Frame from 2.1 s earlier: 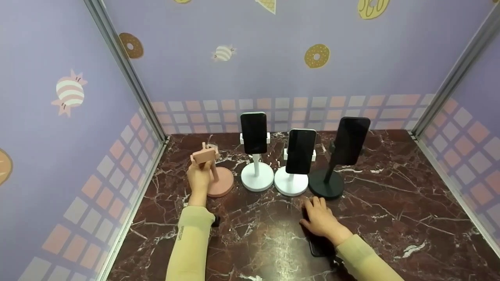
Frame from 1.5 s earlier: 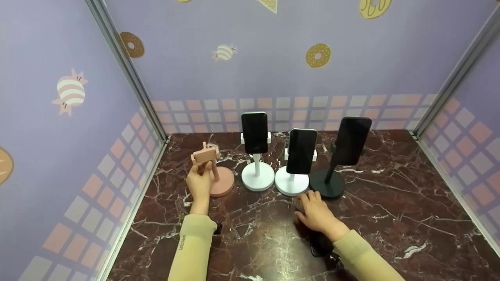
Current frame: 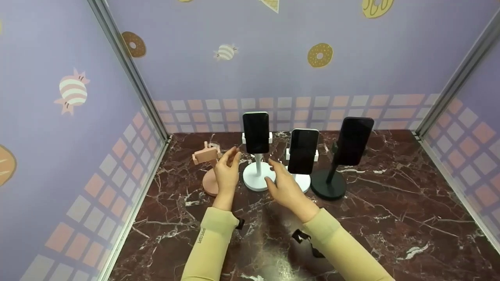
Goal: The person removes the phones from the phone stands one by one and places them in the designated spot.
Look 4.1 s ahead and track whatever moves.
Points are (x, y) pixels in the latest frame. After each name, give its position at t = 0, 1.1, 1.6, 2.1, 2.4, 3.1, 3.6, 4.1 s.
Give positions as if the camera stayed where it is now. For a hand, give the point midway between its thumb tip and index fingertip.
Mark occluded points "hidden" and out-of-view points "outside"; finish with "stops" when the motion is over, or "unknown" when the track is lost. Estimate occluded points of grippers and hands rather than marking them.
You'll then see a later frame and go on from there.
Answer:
white phone stand: (259, 164) (259, 164) (259, 164) (258, 164) (258, 164) (256, 169) (258, 181) (266, 194)
phone with pale green edge: (256, 133) (256, 133) (256, 133) (255, 133) (255, 134) (253, 137) (255, 146) (267, 158)
left hand: (236, 147) (241, 134) (241, 133) (241, 134) (240, 135) (238, 139) (239, 149) (249, 160)
right hand: (264, 165) (268, 135) (268, 132) (266, 134) (266, 134) (265, 137) (267, 147) (278, 159)

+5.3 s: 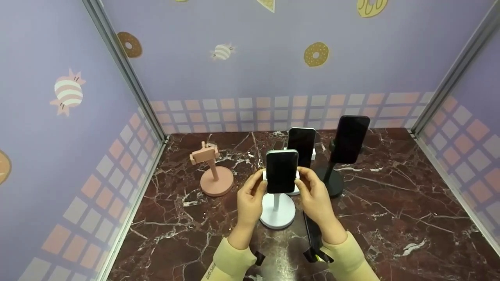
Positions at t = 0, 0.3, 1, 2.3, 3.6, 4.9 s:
right hand: (292, 170) (292, 171) (292, 170) (292, 161) (261, 152) (265, 153)

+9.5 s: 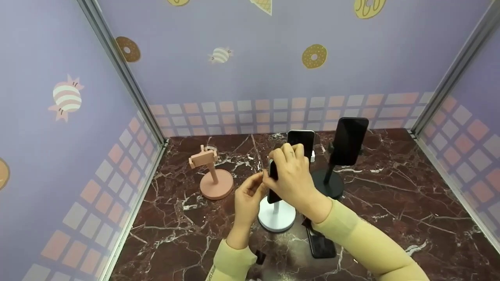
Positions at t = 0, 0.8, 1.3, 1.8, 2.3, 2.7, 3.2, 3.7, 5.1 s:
phone with pale green edge: (282, 181) (280, 181) (277, 183) (276, 184) (277, 187) (280, 189) (284, 193) (291, 196) (325, 203)
left hand: (264, 174) (263, 174) (262, 175) (262, 175) (262, 175) (262, 177) (263, 178) (263, 179) (269, 183)
right hand: (267, 160) (263, 161) (260, 164) (259, 165) (260, 167) (263, 170) (268, 174) (274, 176) (312, 181)

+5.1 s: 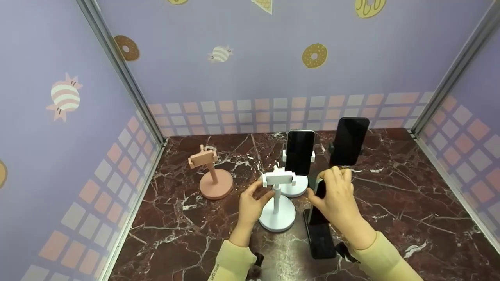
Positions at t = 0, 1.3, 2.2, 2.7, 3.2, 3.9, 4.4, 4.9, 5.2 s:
white phone stand: (277, 200) (277, 199) (273, 198) (265, 191) (257, 182) (252, 173) (249, 169) stops
phone with pale green edge: (325, 204) (339, 216) (345, 222) (347, 224) (347, 227) (346, 230) stops
left hand: (269, 183) (275, 186) (271, 184) (263, 176) (254, 167) (249, 158) (246, 154) stops
right hand: (313, 181) (325, 193) (330, 200) (331, 202) (330, 207) (329, 210) stops

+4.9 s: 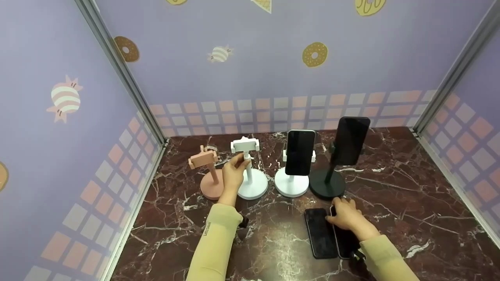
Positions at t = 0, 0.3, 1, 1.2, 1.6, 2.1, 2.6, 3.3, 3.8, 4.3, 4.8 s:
left hand: (246, 154) (245, 154) (245, 154) (245, 154) (245, 155) (244, 154) (245, 155) (245, 154) (242, 155) (242, 160) (254, 161)
right hand: (327, 210) (326, 209) (325, 209) (325, 209) (326, 209) (326, 209) (327, 209) (326, 206) (323, 200) (324, 195) (323, 183)

